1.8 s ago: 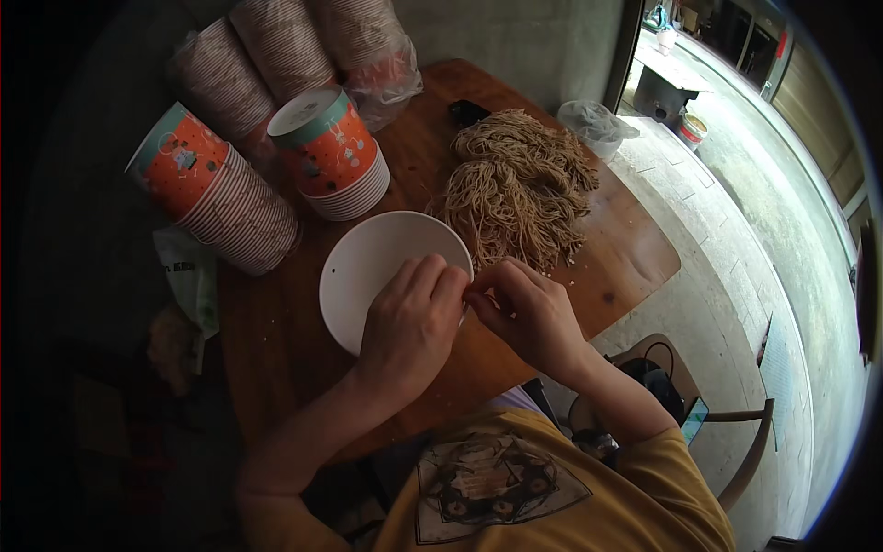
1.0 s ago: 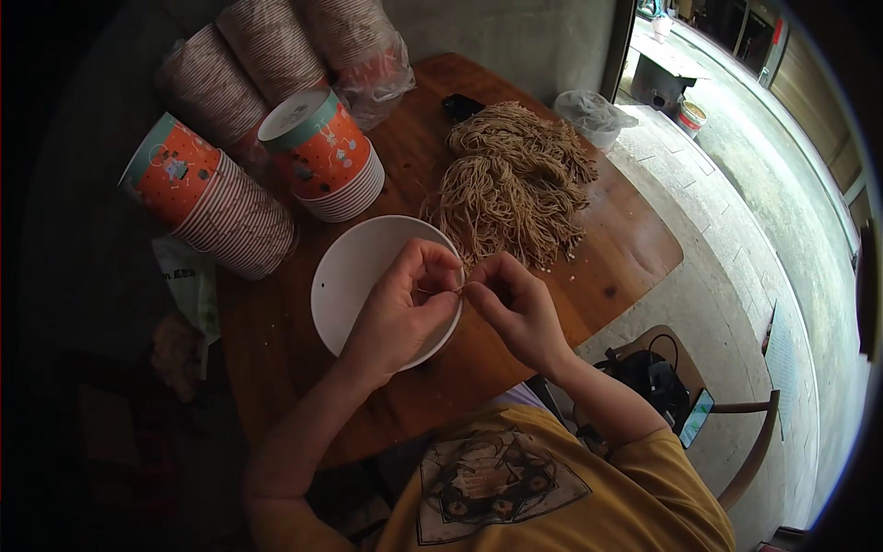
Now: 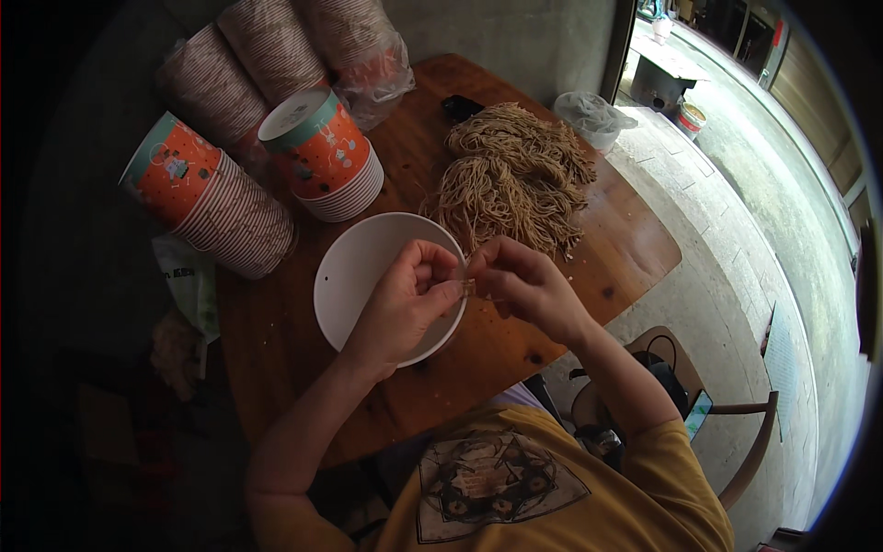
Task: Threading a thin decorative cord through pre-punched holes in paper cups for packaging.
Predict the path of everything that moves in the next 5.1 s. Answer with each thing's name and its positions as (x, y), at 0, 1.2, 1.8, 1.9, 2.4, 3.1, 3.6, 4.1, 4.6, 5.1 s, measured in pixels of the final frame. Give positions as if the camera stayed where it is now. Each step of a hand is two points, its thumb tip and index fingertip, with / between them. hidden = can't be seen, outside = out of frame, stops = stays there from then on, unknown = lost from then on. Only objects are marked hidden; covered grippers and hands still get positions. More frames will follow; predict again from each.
orange and teal paper cup: (370, 280) (367, 281) (363, 280) (363, 280) (351, 273) (351, 281) (360, 269) (356, 269) (343, 291) (342, 306)
thin tan cord: (468, 283) (462, 290) (461, 295) (462, 293) (450, 288) (439, 295) (425, 314) (372, 348) (390, 267) (379, 262)
left hand: (457, 285)/(454, 265) (450, 291)/(450, 276) (440, 296)/(453, 286) (440, 298)/(455, 283) (424, 279)/(428, 266) (430, 285)/(429, 266) (387, 347)/(376, 321) (397, 336)/(400, 312) (269, 315)/(277, 319) (320, 322)/(319, 301)
right hand: (482, 279)/(476, 282) (475, 281)/(469, 291) (475, 293)/(470, 295) (476, 295)/(471, 297) (483, 302)/(477, 304) (448, 305)/(454, 306) (465, 306)/(456, 294) (405, 339)/(388, 332) (552, 218)/(518, 207) (473, 280)/(476, 270)

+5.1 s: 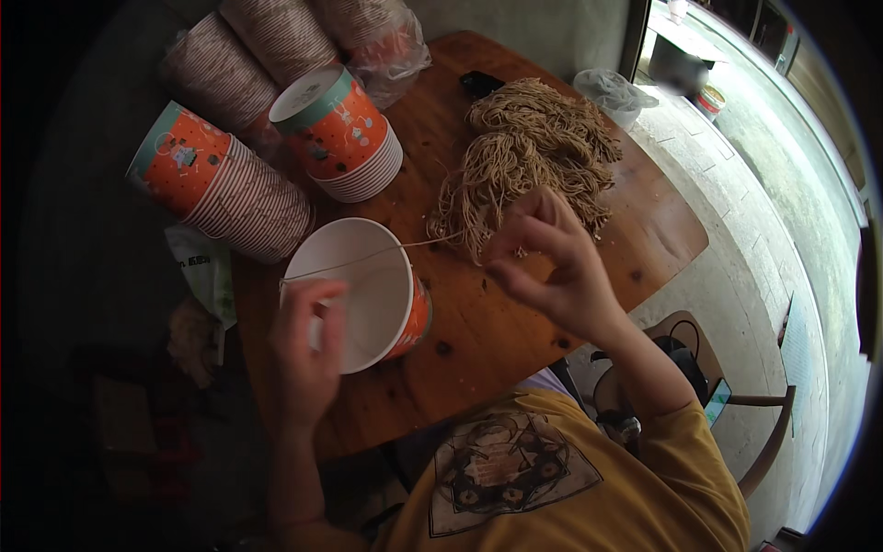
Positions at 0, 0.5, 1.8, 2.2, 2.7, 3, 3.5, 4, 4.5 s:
orange and teal paper cup: (362, 294) (351, 288) (345, 280) (342, 277) (348, 288) (333, 278) (342, 270) (344, 268) (352, 263)
thin tan cord: (400, 247) (362, 282) (359, 275) (358, 269) (387, 265) (335, 270) (347, 263) (350, 263) (356, 254)
left hand: (338, 311)/(337, 289) (390, 337)/(388, 292) (398, 309)/(405, 293) (405, 301)/(405, 293) (379, 269)/(382, 275) (409, 254)/(413, 258) (420, 258)/(427, 251) (421, 261)/(433, 257) (432, 259)/(444, 259)
right hand: (501, 265)/(504, 254) (438, 316)/(446, 309) (420, 305)/(425, 292) (428, 300)/(432, 288) (464, 287)/(453, 272) (444, 273)/(427, 257) (397, 254)/(379, 247) (394, 251)/(382, 244) (431, 206)/(429, 195)

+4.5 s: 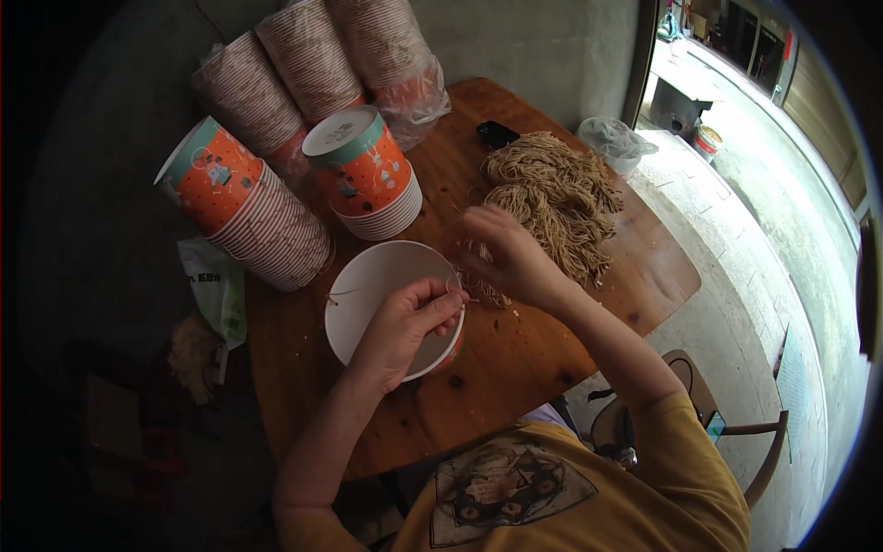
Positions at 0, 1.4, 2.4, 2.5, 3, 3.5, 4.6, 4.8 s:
thin tan cord: (386, 288) (385, 280) (393, 273) (391, 272) (391, 272) (381, 271) (408, 276) (409, 276)
left hand: (456, 297)/(465, 299) (455, 308)/(449, 275) (457, 310)/(449, 276) (456, 309)/(449, 269) (455, 301)/(479, 248) (455, 309)/(489, 253) (449, 314)/(444, 306) (448, 317)/(442, 308)
right hand: (457, 251)/(456, 240) (463, 295)/(447, 279) (465, 313)/(470, 296) (463, 309)/(471, 294) (474, 313)/(476, 292) (469, 310)/(477, 300) (466, 324)/(472, 315) (465, 325)/(470, 316)

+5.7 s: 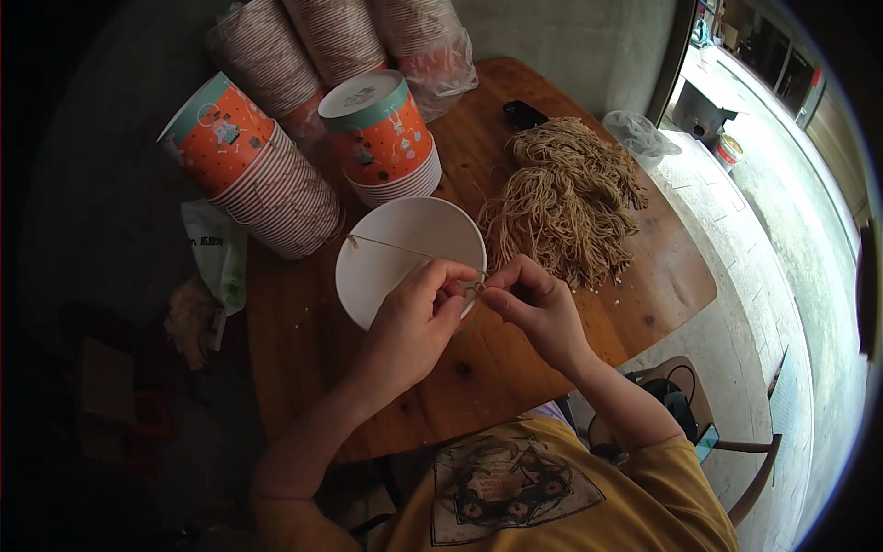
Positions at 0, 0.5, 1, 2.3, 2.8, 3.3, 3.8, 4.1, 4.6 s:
orange and teal paper cup: (403, 254) (402, 253) (405, 253) (408, 254) (408, 254) (400, 256) (396, 257) (391, 257) (382, 253)
thin tan cord: (417, 254) (406, 254) (410, 254) (400, 248) (400, 247) (407, 254) (402, 253) (394, 254) (385, 251)
left hand: (460, 300)/(469, 275) (470, 295)/(471, 284) (468, 298)/(465, 287) (468, 285)/(462, 254) (471, 281)/(460, 260) (475, 289)/(476, 262) (462, 285)/(469, 270) (454, 293)/(467, 272) (446, 266)/(445, 264)
right hand: (486, 296)/(493, 297) (486, 302)/(494, 297) (482, 309)/(494, 302) (482, 293)/(492, 289) (481, 294)/(490, 283) (490, 283)/(490, 279) (489, 287)/(487, 282) (481, 301)/(480, 296) (485, 307)/(481, 306)

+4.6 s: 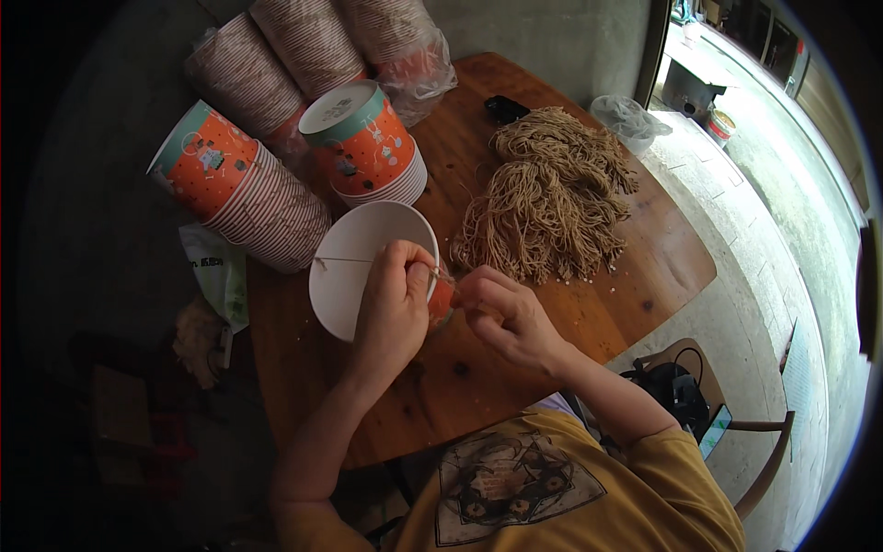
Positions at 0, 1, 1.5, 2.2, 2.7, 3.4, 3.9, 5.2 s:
orange and teal paper cup: (367, 264) (388, 267) (392, 271) (418, 279) (420, 281) (190, 252) (167, 146) (200, 160)
thin tan cord: (370, 261) (402, 269) (408, 269) (409, 276) (416, 283) hidden hidden hidden
orange and teal paper cup: (356, 138) (356, 138) (356, 138) (356, 138) (356, 138) (356, 138) (356, 138) (313, 67)
left hand: (431, 270)/(429, 268) (442, 303)/(442, 294) (445, 310)/(440, 304) (462, 347)/(461, 318) (462, 359)/(473, 323) (154, 209)/(170, 177) (132, 169)/(156, 147) (335, 179)/(318, 157)
right hand: (474, 308)/(470, 307) (476, 311)/(485, 302) (474, 321)/(479, 310) (478, 362)/(482, 348) (474, 374)/(477, 364) (325, 319)/(277, 159) (202, 137)/(232, 112) (279, 55)/(302, 12)

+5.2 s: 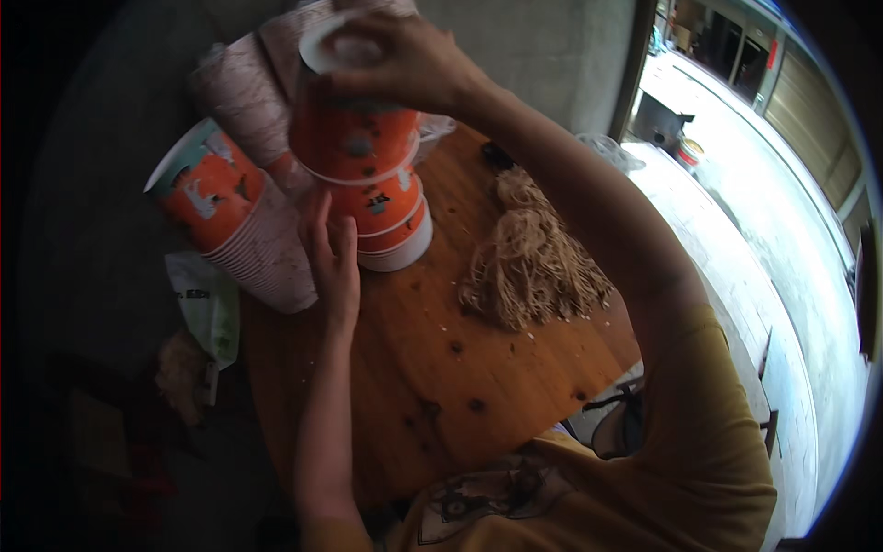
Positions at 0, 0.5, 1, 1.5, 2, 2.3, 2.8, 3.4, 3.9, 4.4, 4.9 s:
orange and teal paper cup: (355, 110) (426, 301) (405, 329) (401, 329) (394, 332) (391, 333) (397, 336) (399, 342) (400, 338) (406, 339) (417, 342)
thin tan cord: hidden hidden hidden (505, 314) (497, 304) (498, 305) (454, 352) (474, 345) (479, 347) (463, 321) (478, 322)
left hand: (345, 223)/(324, 199) (382, 331)/(386, 314) (429, 352)/(425, 330) (420, 357)/(418, 336) (409, 364)/(409, 336) (417, 371)/(415, 333) (434, 367)/(443, 360) (464, 350)/(459, 345) (461, 342)/(459, 338) (456, 325)/(454, 322) (470, 322)/(470, 315)
right hand: (313, 90)/(330, 44) (546, 278)/(534, 270) (542, 319)/(544, 310) (503, 376)/(492, 363) (455, 360)/(463, 353) (435, 358)/(448, 350) (458, 359)/(471, 349) (481, 352)/(492, 342) (488, 351)/(490, 337) (476, 332)/(470, 304) (486, 330)/(480, 333)

